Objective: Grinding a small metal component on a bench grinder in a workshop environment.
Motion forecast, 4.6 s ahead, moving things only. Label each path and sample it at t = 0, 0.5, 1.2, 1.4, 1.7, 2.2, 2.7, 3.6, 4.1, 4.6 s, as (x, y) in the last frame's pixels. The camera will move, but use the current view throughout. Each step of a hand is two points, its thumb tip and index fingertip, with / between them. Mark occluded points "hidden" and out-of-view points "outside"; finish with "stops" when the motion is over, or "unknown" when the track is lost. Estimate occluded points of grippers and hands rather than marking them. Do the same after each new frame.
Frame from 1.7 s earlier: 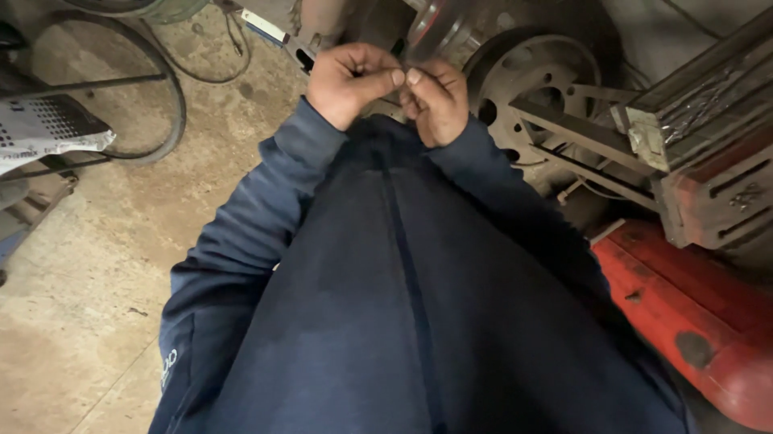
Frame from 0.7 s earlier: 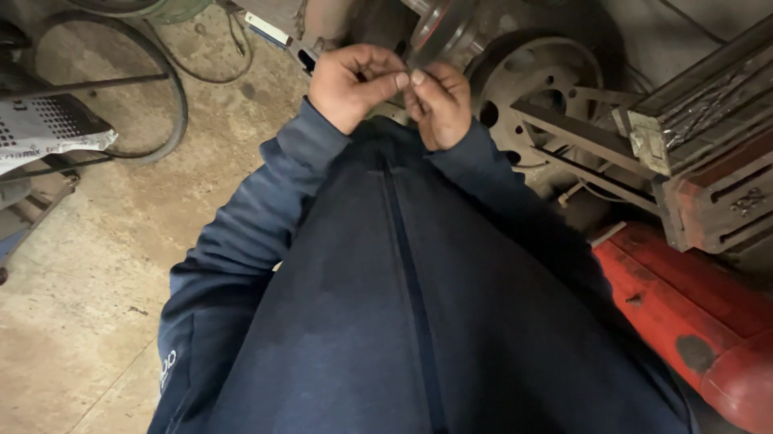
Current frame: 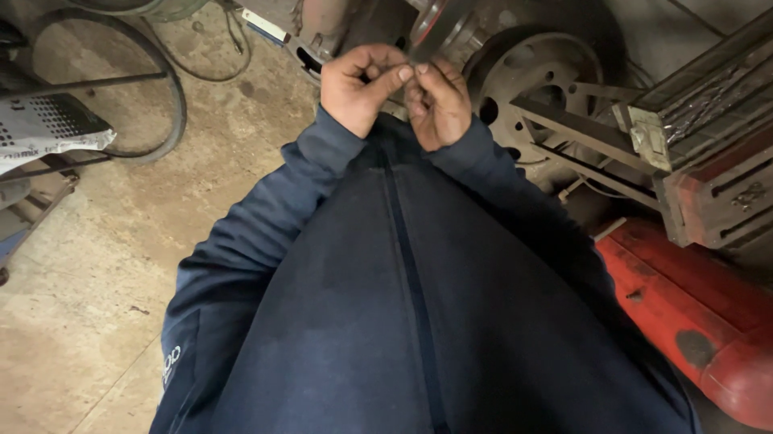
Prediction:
small metal ring nut: (413, 65) (408, 65) (409, 68) (409, 70) (413, 63) (407, 67) (417, 68) (414, 56) (412, 60) (396, 89)
left hand: (405, 72)/(403, 61) (400, 73)/(398, 61) (401, 77)/(399, 66) (403, 77)/(400, 69) (404, 70)/(402, 61) (400, 77)/(393, 68) (396, 84)/(391, 75) (389, 89)/(386, 72) (388, 88)/(383, 74) (383, 99)/(384, 82)
right hand: (426, 67)/(419, 70) (420, 70)/(414, 79) (421, 69)/(416, 72) (420, 72)/(415, 76) (424, 68)/(417, 69) (420, 72)/(411, 76) (431, 70)/(413, 72) (435, 62)/(413, 56) (434, 69)/(413, 63) (411, 90)/(396, 80)

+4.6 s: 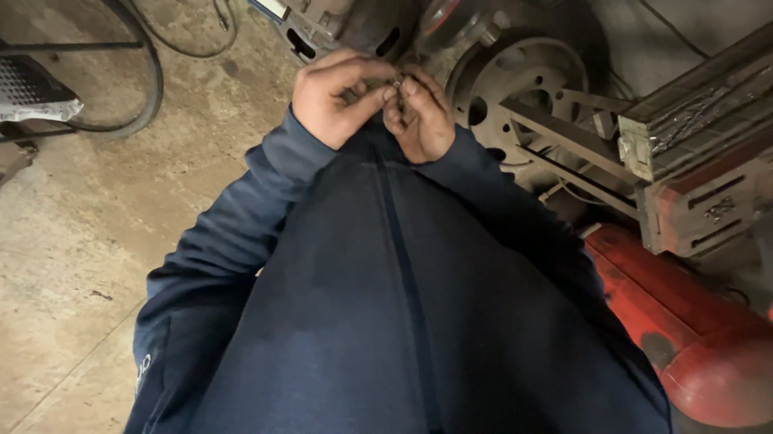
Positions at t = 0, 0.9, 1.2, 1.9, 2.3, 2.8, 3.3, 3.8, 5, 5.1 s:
small metal ring nut: (399, 80) (396, 80) (405, 59) (414, 52) (413, 50) (413, 52) (414, 51) (415, 53) (466, 183) (474, 191)
left hand: (385, 89)/(389, 71) (383, 80)/(396, 80) (393, 69)/(397, 77) (408, 58)/(399, 61) (405, 58)/(397, 60) (406, 59)/(396, 62) (406, 58)/(397, 63) (407, 62)/(398, 65) (451, 185)/(446, 166) (459, 192)/(456, 172)
right hand: (412, 82)/(397, 71) (404, 91)/(400, 69) (418, 72)/(399, 67) (425, 64)/(411, 59) (423, 61)/(411, 62) (421, 65)/(411, 72) (422, 61)/(409, 68) (424, 66)/(409, 66) (477, 194)/(460, 179) (484, 201)/(469, 185)

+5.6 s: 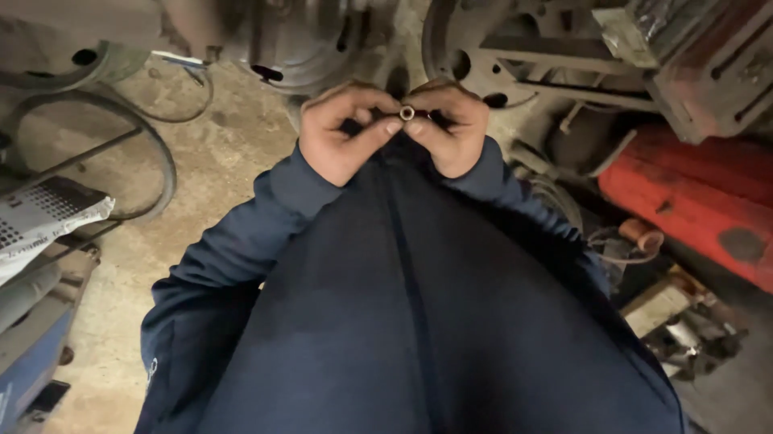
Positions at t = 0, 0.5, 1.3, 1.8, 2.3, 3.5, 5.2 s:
small metal ring nut: (407, 113) (338, 93) (337, 49) (335, 44) (334, 44) (366, 122) hidden
left hand: (394, 123)/(389, 108) (326, 104)/(319, 92) (324, 56)/(320, 56) (319, 50)/(317, 51) (318, 50)/(315, 52) (355, 129)/(346, 113) (399, 131)/(398, 133)
right hand: (413, 125)/(411, 108) (357, 91)/(345, 90) (355, 44)/(341, 60) (352, 40)/(339, 48) (353, 43)/(339, 52) (375, 129)/(369, 116) unknown

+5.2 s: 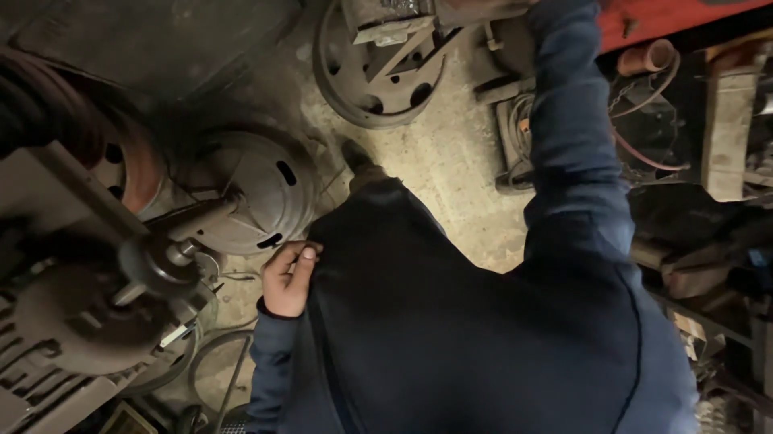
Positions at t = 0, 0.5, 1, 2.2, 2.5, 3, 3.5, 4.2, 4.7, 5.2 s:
small metal ring nut: hidden hidden (243, 285) (223, 255) (226, 251) (225, 254) (224, 249) (226, 253) (223, 249) (226, 243)
left hand: (308, 250)/(314, 247) (309, 254)/(305, 244) (246, 294)/(238, 292) (216, 270)/(207, 271) (214, 268)/(206, 269) (215, 270)/(207, 272) (217, 265)/(210, 268) (222, 266)/(221, 261) (223, 260)/(215, 261) (220, 257)/(214, 261)

